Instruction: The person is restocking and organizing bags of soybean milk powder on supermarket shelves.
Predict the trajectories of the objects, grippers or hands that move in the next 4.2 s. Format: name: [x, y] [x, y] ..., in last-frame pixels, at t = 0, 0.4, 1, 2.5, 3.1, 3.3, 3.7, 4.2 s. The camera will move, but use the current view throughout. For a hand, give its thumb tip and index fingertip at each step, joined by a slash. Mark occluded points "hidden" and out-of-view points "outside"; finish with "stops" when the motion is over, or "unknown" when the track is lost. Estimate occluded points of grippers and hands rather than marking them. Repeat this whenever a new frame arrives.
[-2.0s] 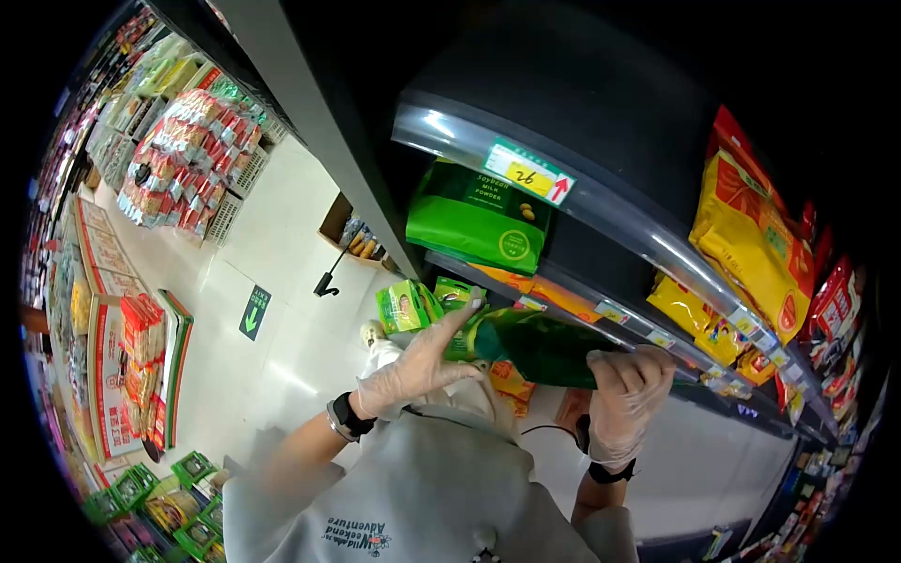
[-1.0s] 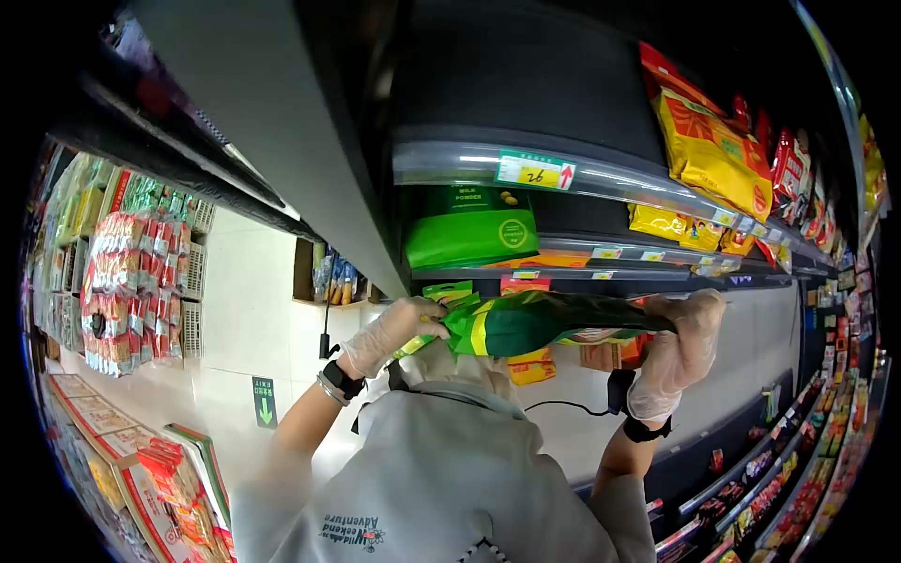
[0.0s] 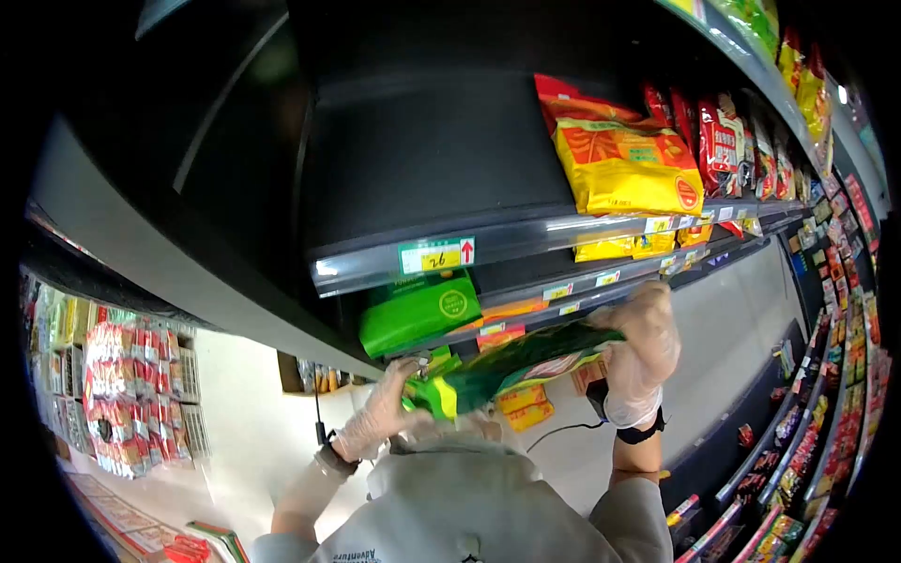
green soybean milk powder bag: [507, 367] [505, 366] [495, 319] [410, 83] [405, 82] [407, 84] [398, 84] [381, 48]
left hand: [435, 413]/[421, 361] [472, 427]/[434, 360] [393, 387]/[377, 369] [346, 56]/[340, 42] [339, 72]/[334, 64] [340, 72]/[335, 65] [348, 62]/[344, 56] [381, 65]/[376, 68]
right hand: [593, 334]/[593, 311] [575, 316]/[570, 295] [594, 310]/[619, 262] [456, 29]/[459, 18] [459, 42]/[465, 31] [455, 43]/[461, 30] [418, 48]/[423, 28] [404, 61]/[406, 42]

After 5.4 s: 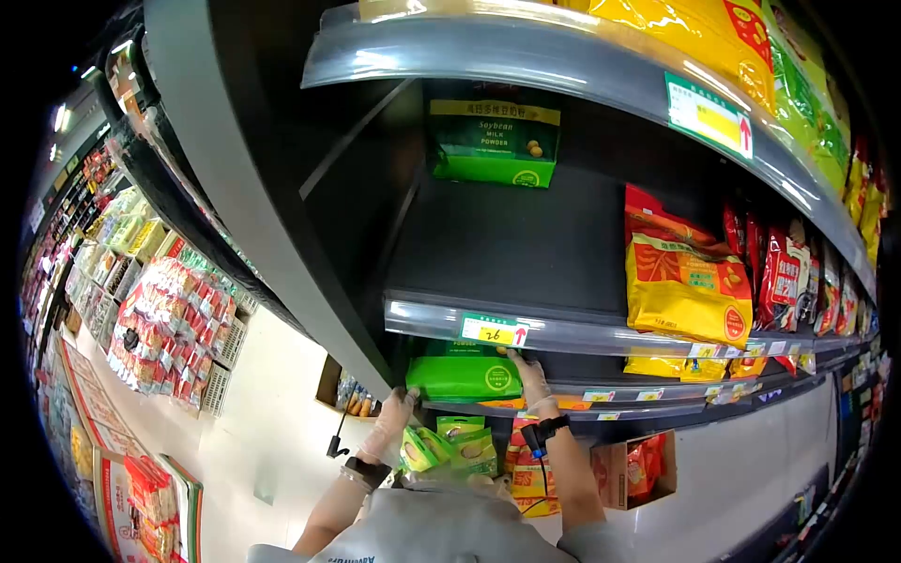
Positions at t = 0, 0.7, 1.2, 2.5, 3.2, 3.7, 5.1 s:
green soybean milk powder bag: [463, 370] [473, 380] [477, 382] [590, 464] [511, 319] [513, 317] [496, 312]
left hand: [414, 385]/[407, 386] [415, 406]/[411, 407] [430, 375]/[417, 377] [501, 489]/[479, 476] [433, 344]/[433, 329] [432, 353]/[431, 340] [428, 375]/[423, 353]
right hand: [512, 345]/[508, 349] [520, 382]/[517, 379] [516, 402]/[513, 381] [643, 549]/[647, 545] [597, 337]/[600, 350] [538, 203]/[555, 187] [574, 195]/[582, 195]

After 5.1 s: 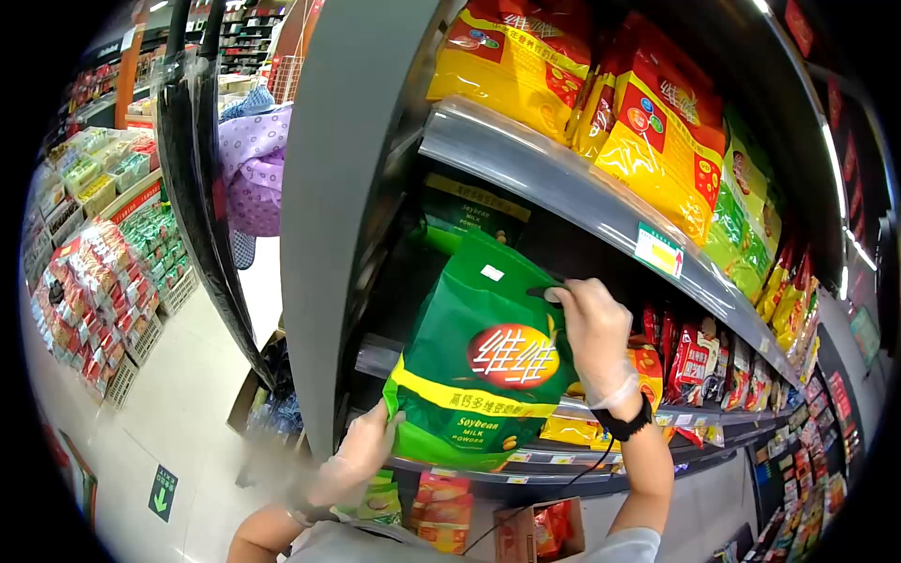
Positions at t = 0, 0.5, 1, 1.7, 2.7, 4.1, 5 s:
green soybean milk powder bag: [481, 363] [526, 260] [483, 272] [468, 266] [466, 249] [454, 224] [439, 218]
left hand: [400, 412]/[396, 392] [417, 318]/[410, 292] [476, 359]/[491, 308] [462, 192]/[426, 188] [442, 196]/[434, 180] [461, 271]/[479, 207] [487, 387]/[494, 348]
right hand: [559, 288]/[565, 290] [642, 176]/[655, 166] [579, 228]/[586, 212] [543, 241]/[544, 219] [540, 222]/[545, 222] [473, 276]/[480, 232] [495, 396]/[524, 364]

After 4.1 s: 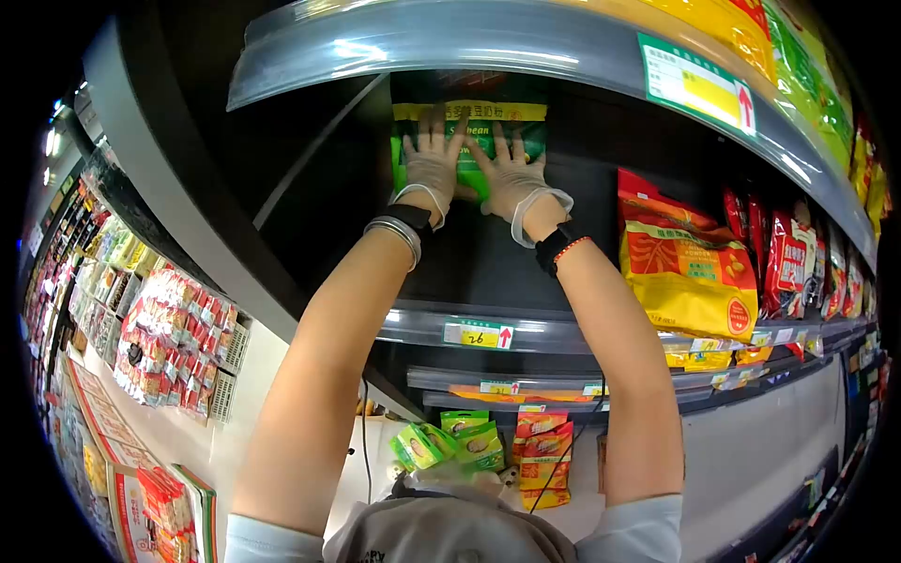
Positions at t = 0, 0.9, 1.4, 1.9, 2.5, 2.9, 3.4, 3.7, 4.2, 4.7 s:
green soybean milk powder bag: [470, 138] [452, 137] [452, 137] [467, 144] [478, 157] [476, 167] [476, 164] [472, 153] [487, 155] [478, 159]
left hand: [471, 191]/[463, 110] [517, 335]/[514, 284] [525, 327]/[516, 286] [425, 155]/[399, 143] [406, 104]/[398, 107] [396, 108]/[392, 103] [418, 116]/[405, 122] [407, 142]/[402, 152] [402, 198]/[402, 200] [390, 197]/[389, 195]
right hand: [484, 194]/[475, 139] [530, 344]/[562, 298] [532, 347]/[563, 298] [553, 242]/[564, 219] [529, 123]/[535, 112] [540, 117]/[545, 111] [515, 116]/[534, 101] [510, 111]/[522, 104] [367, 113]/[387, 92] [390, 102]/[399, 103]

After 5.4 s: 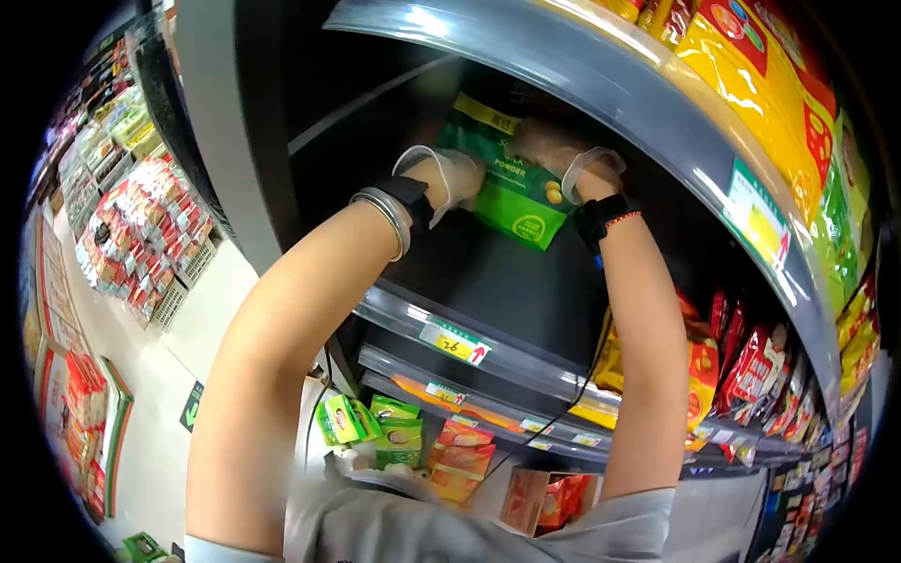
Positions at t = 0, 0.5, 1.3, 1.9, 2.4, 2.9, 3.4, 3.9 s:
green soybean milk powder bag: [507, 166] [516, 163] [512, 162] [518, 166] [518, 172] [519, 173] [524, 163] [527, 162]
left hand: [457, 198]/[444, 189] [476, 234]/[475, 221] [447, 209]/[455, 191] [445, 211]/[441, 190] [424, 221]/[430, 207] [467, 175]/[463, 174] [468, 140]/[468, 152] [467, 136]/[468, 149]
right hand: [516, 130]/[528, 132] [520, 265]/[519, 243] [567, 182]/[567, 198] [588, 176]/[583, 189] [557, 231]/[559, 240] [549, 223]/[557, 219] [582, 217]/[568, 219] [578, 210]/[562, 215]

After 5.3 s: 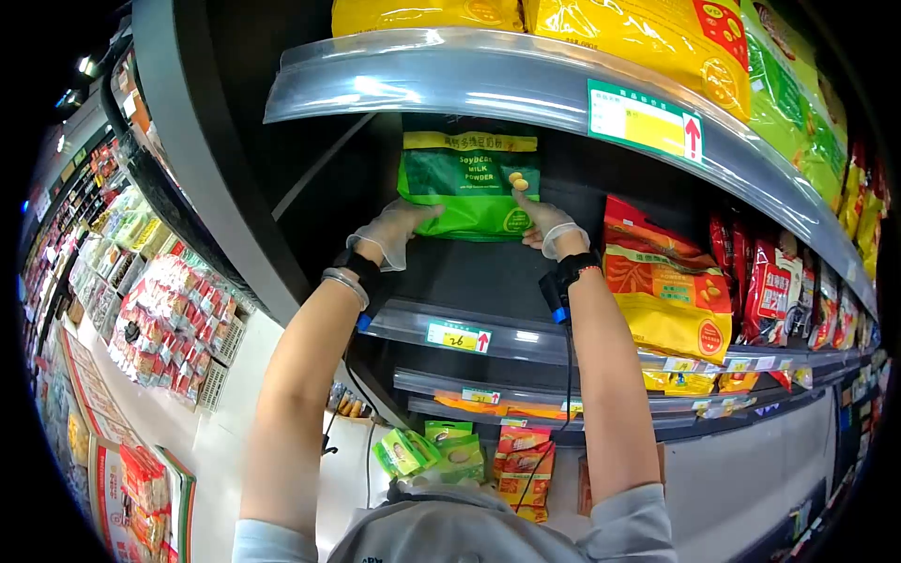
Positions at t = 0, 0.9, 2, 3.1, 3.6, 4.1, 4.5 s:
green soybean milk powder bag: [469, 175] [460, 216] [454, 210] [493, 201] [446, 215] [461, 278] [467, 259]
left hand: [447, 204]/[431, 206] [453, 298]/[462, 225] [415, 280]/[438, 234] [464, 282]/[473, 283] [448, 285]/[466, 283] [442, 282]/[468, 275] [400, 254]/[440, 245]
right hand: [516, 183]/[525, 211] [510, 295]/[494, 214] [490, 146]/[492, 128] [538, 99]/[543, 81] [458, 164]/[457, 158] [528, 272]/[491, 254] [576, 212]/[571, 201]

